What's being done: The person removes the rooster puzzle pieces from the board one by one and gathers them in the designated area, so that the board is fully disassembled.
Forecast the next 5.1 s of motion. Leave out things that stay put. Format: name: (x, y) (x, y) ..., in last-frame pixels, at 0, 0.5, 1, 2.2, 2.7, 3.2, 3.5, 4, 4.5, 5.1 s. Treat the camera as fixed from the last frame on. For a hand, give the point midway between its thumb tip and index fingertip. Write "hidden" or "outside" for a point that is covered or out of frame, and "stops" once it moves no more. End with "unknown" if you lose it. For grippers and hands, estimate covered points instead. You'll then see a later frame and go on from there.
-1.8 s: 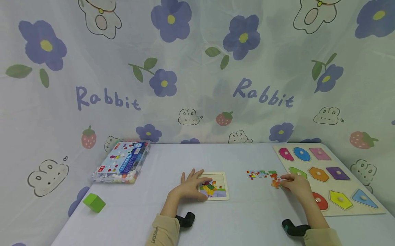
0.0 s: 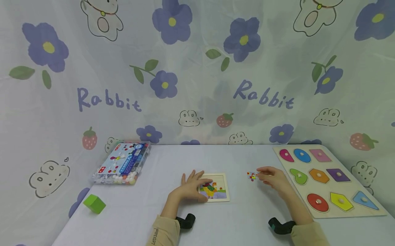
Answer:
dark green and yellow jigsaw piece: (212, 187) (212, 187) (212, 187) (212, 187) (211, 187) (212, 185) (215, 182) (223, 179) (236, 177) (248, 178)
right hand: (256, 174) (245, 173) (234, 174) (208, 189) (208, 189) (209, 184) (212, 177) (221, 174) (233, 173) (246, 172)

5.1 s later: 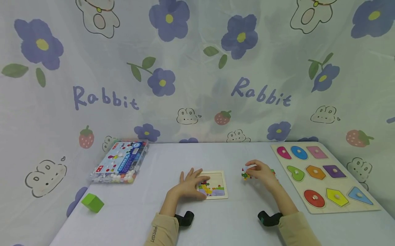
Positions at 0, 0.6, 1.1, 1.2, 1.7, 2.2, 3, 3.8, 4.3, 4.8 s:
dark green and yellow jigsaw piece: (246, 175) (254, 173) (264, 182) stops
right hand: (244, 169) (256, 166) (262, 177) (262, 178) (263, 179) (261, 174) (251, 168) (232, 170) (215, 177) (201, 185)

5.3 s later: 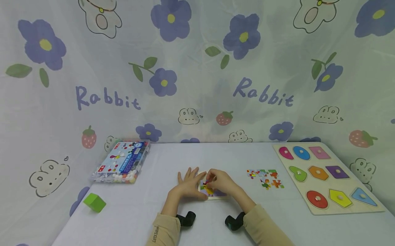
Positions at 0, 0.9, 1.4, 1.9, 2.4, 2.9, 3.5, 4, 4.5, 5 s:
purple, yellow and green jigsaw piece: (205, 183) (218, 175) (231, 172) (241, 169) (249, 168) (255, 176) (255, 181) stops
right hand: (203, 185) (215, 175) (230, 171) (241, 167) (249, 165) (255, 176) (253, 181) (252, 176) (244, 172) (234, 178)

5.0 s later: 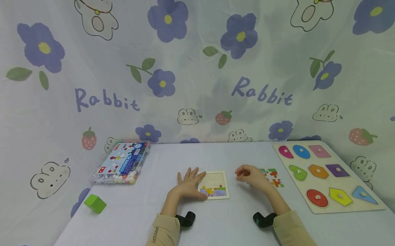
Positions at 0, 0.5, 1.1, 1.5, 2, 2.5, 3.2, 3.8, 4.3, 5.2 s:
lavender and green corner jigsaw piece: (221, 192) (221, 192) (221, 192) (221, 190) (226, 185) (241, 181) (256, 180) (271, 184) (281, 192) (283, 196)
right hand: (234, 177) (223, 189) (218, 193) (219, 191) (223, 184) (237, 179) (254, 177) (269, 181) (279, 191) (280, 184)

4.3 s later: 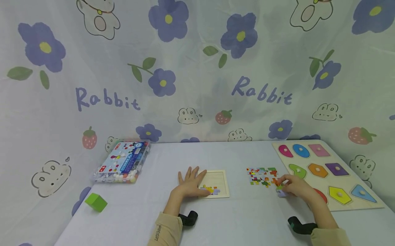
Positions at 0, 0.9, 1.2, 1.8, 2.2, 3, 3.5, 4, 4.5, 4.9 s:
yellow and lavender jigsaw piece: (213, 191) (213, 191) (213, 191) (213, 191) (213, 191) (213, 191) (213, 191) (212, 190) (214, 186) (224, 181)
right hand: (279, 189) (280, 183) (275, 178) (263, 178) (247, 175) (221, 180) (212, 192) (212, 193) (211, 185) (223, 180)

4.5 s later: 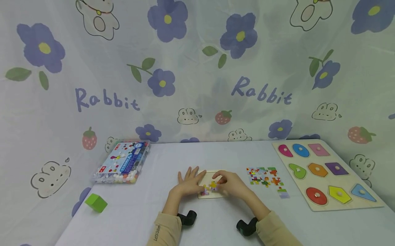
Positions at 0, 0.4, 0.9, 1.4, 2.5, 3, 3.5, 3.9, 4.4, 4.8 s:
yellow and lavender jigsaw piece: (214, 186) (225, 181) (240, 177) (250, 177) (267, 190) stops
right hand: (212, 185) (223, 180) (239, 177) (249, 177) (268, 191) (269, 189) (259, 179) (247, 177) (239, 177) (228, 177)

